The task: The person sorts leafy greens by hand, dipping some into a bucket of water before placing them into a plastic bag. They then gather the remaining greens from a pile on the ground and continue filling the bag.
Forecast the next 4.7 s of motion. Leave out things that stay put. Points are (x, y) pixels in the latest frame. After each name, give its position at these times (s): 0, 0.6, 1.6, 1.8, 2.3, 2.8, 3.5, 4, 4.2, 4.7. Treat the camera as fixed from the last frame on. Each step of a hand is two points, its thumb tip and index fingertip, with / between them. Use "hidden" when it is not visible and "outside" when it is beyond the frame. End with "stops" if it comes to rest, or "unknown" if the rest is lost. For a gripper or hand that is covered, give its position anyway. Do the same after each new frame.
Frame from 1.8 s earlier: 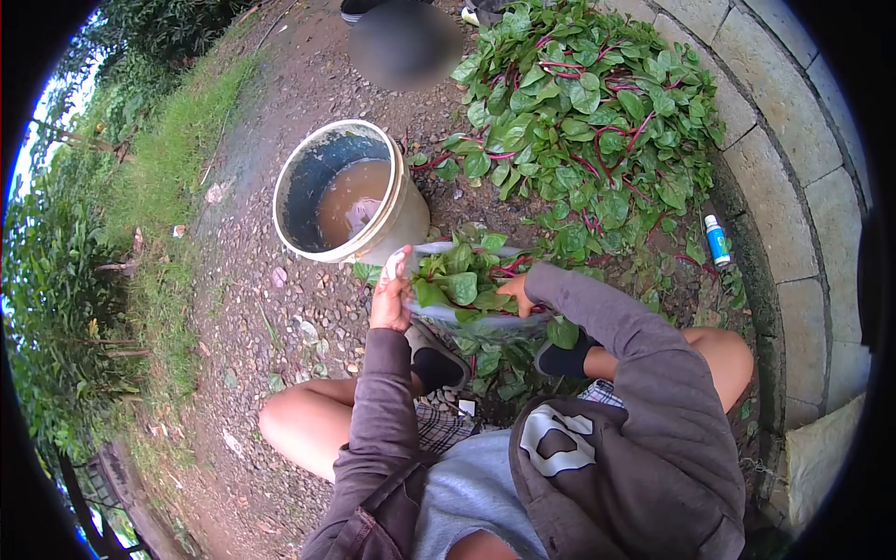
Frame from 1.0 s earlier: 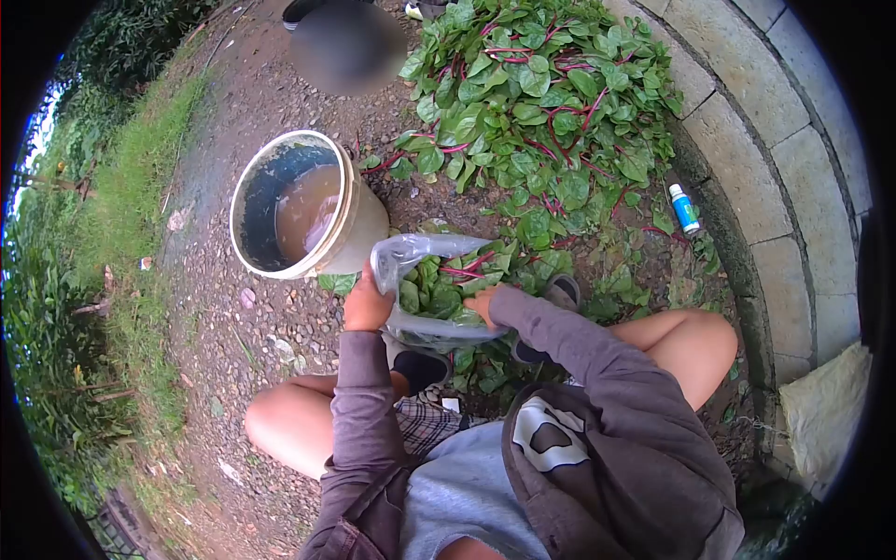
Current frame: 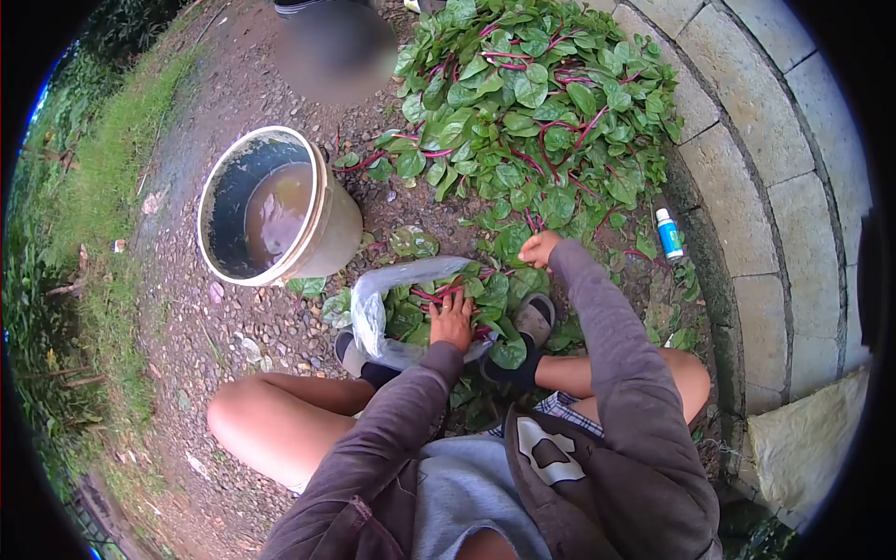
bunch of red-stemmed leafy greens: (441, 311) (459, 316) stops
bunch of red-stemmed leafy greens: (532, 217) (491, 209) (391, 213) (392, 214) (411, 220) (406, 207) (410, 223) (408, 218) (417, 222) (405, 227)
left hand: (472, 327)/(470, 298) (466, 217)/(461, 222) (413, 231)/(397, 229) (417, 228)/(400, 231) (420, 233)/(414, 227) (425, 225)/(419, 220) (411, 227)/(397, 235) (418, 230)/(421, 232) (422, 229)/(422, 235) (410, 223)/(395, 227)
right hand: (521, 261)/(522, 249) (520, 236)/(515, 234) (529, 180)/(537, 166) (501, 181)/(505, 170) (499, 255)/(500, 247) (434, 236)/(434, 232) (486, 182)/(494, 180) (418, 243)/(412, 237) (438, 169)/(433, 169) (432, 156)/(435, 159)

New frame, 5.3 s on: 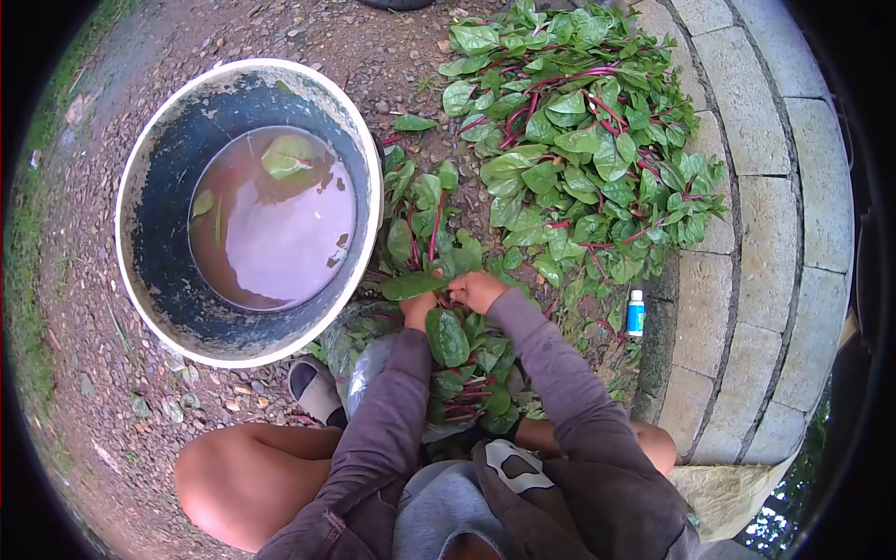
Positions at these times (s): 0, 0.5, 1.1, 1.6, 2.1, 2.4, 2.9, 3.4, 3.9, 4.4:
bunch of red-stemmed leafy greens: (427, 245) (463, 267) (464, 273) (444, 266) (434, 251) (437, 250) (431, 257) (453, 230) (443, 214) (543, 254)
left hand: (439, 269)/(435, 277) (452, 238)/(455, 239) (429, 218)/(434, 221) (444, 271)/(451, 278) (444, 279)/(440, 264) (441, 269)/(453, 267) (442, 273)/(419, 254) (453, 251)/(450, 251) (460, 280)/(449, 267) (484, 361)/(474, 315)
right hand: (451, 297)/(449, 289) (539, 70)/(538, 77) (532, 126)/(541, 127) (558, 138)/(572, 141) (472, 302)/(475, 298) (608, 258)/(617, 261) (521, 236)/(527, 229) (472, 274)/(469, 279) (467, 277)/(471, 275) (541, 334)/(531, 319)

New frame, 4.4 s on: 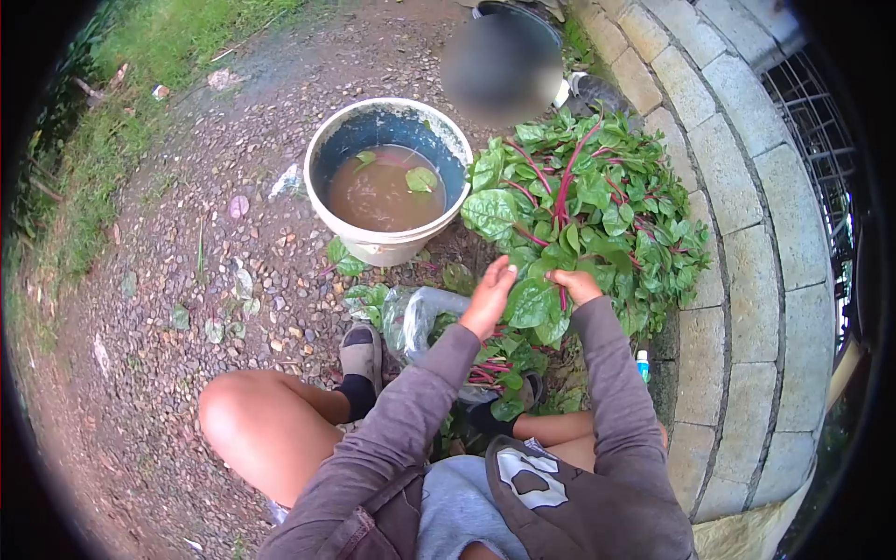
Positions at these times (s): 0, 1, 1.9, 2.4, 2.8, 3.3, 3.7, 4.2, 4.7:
clear plastic bag: (423, 325) (412, 321) (410, 330) (440, 348) (451, 342) (444, 360) (438, 349) (435, 353) (439, 329)
bunch of red-stemmed leafy greens: (549, 217) (380, 156) (378, 135) (437, 180) (512, 221) (434, 293) (459, 318) (466, 311) (464, 340)
left hand: (512, 266)/(509, 258) (467, 297)/(469, 294) (439, 302)/(437, 273) (432, 321)/(415, 305) (439, 277)/(444, 286) (419, 274)/(430, 275) (424, 278)/(430, 276) (446, 288)/(452, 285) (435, 298)/(434, 296)
right hand: (548, 274)/(544, 273) (371, 200)/(371, 195) (433, 94)/(416, 75) (497, 184)/(489, 165) (528, 274)/(519, 267) (475, 333)/(472, 321) (494, 360)/(482, 349) (465, 323)/(476, 310) (428, 355)/(424, 340)

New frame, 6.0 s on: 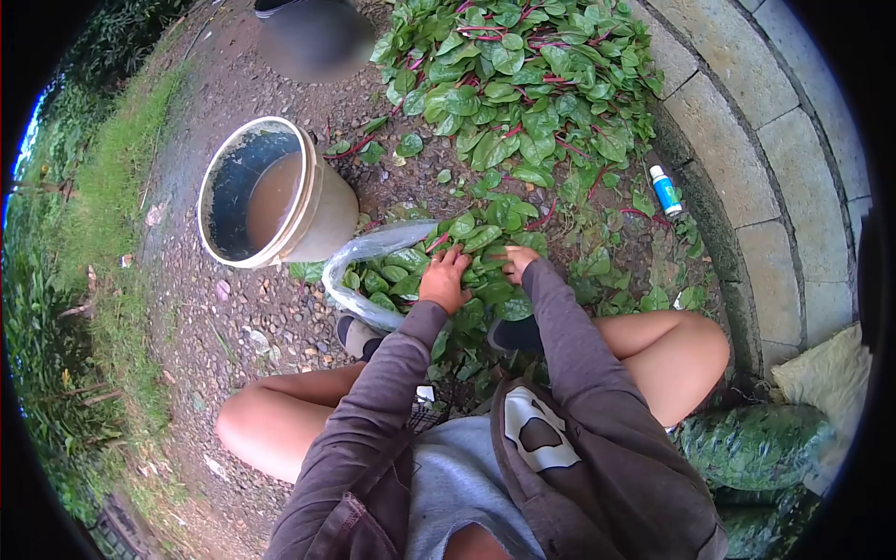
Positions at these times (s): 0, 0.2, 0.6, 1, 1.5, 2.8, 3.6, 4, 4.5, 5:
clear plastic bag: (385, 273) (393, 277) (390, 279) (411, 274) (331, 275) (430, 214) stops
bunch of red-stemmed leafy greens: (448, 266) (436, 271) (426, 269) (432, 267) (352, 273) (414, 222) stops
bunch of red-stemmed leafy greens: hidden hidden hidden hidden hidden (578, 47) (552, 46) (556, 46) (559, 27) (453, 136)
left hand: (466, 292)/(469, 259) (451, 282)/(450, 251) (439, 276)/(436, 248) (449, 288)/(454, 260) (407, 249)/(399, 234) (487, 45)/(486, 27) (418, 98)/(421, 73) (429, 110)/(434, 88) (420, 109)/(424, 90) (394, 176)/(393, 160)
right hand: (499, 256)/(491, 254) (488, 265)/(494, 253) (495, 243)/(500, 237) (500, 225)/(494, 228) (368, 216)/(374, 216) (566, 87)/(578, 89) (556, 58)/(545, 31) (561, 57)/(551, 35) (581, 40)/(578, 19) (510, 172)/(495, 171)

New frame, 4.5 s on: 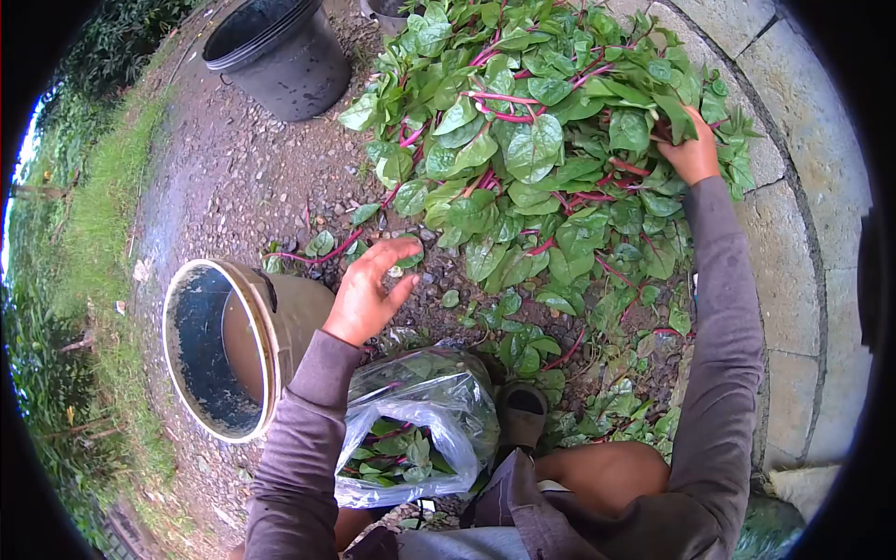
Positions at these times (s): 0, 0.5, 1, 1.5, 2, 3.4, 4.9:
bunch of red-stemmed leafy greens: (630, 105) (463, 264) (457, 284) (440, 280) (422, 281) (390, 308) (365, 277)
left hand: (412, 281)/(418, 250) (382, 368)/(378, 346) (430, 330)/(421, 330) (452, 311)/(446, 312) (423, 329)/(426, 324) (397, 318)/(401, 321) (387, 309)/(378, 289)
right hand: (661, 136)/(664, 102) (535, 318)/(515, 316) (527, 336)/(533, 334) (518, 321)/(524, 319) (496, 301)/(506, 287) (475, 287)/(489, 279) (375, 289)/(378, 285)

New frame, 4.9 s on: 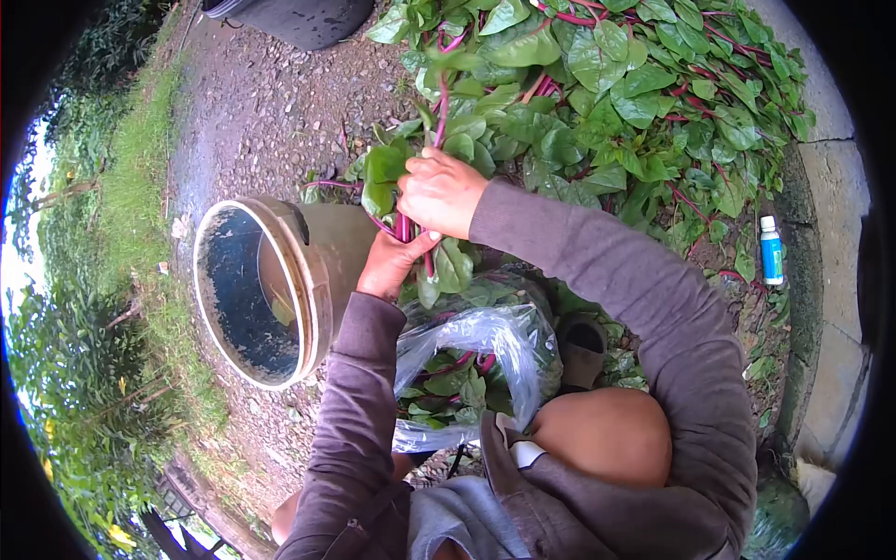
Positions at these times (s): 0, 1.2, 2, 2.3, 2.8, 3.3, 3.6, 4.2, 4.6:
bunch of red-stemmed leafy greens: (409, 196) (414, 204) (470, 199) (470, 202) (502, 210) (456, 230) (463, 230) (486, 216) (495, 214)
left hand: (436, 231)/(425, 209) (433, 228)/(431, 217) (511, 228)/(508, 217) (513, 239)/(506, 222) (510, 242)/(515, 245) (472, 242)/(468, 233) (485, 243)/(477, 232) (496, 243)/(494, 233) (510, 251)/(518, 250)
right hand: (421, 209)/(424, 204) (539, 187)/(546, 186) (609, 260)/(625, 258) (631, 260)/(629, 256) (515, 269)/(519, 260) (586, 269)/(587, 258) (585, 270)/(598, 260) (543, 263)/(555, 256) (529, 281)/(516, 273)

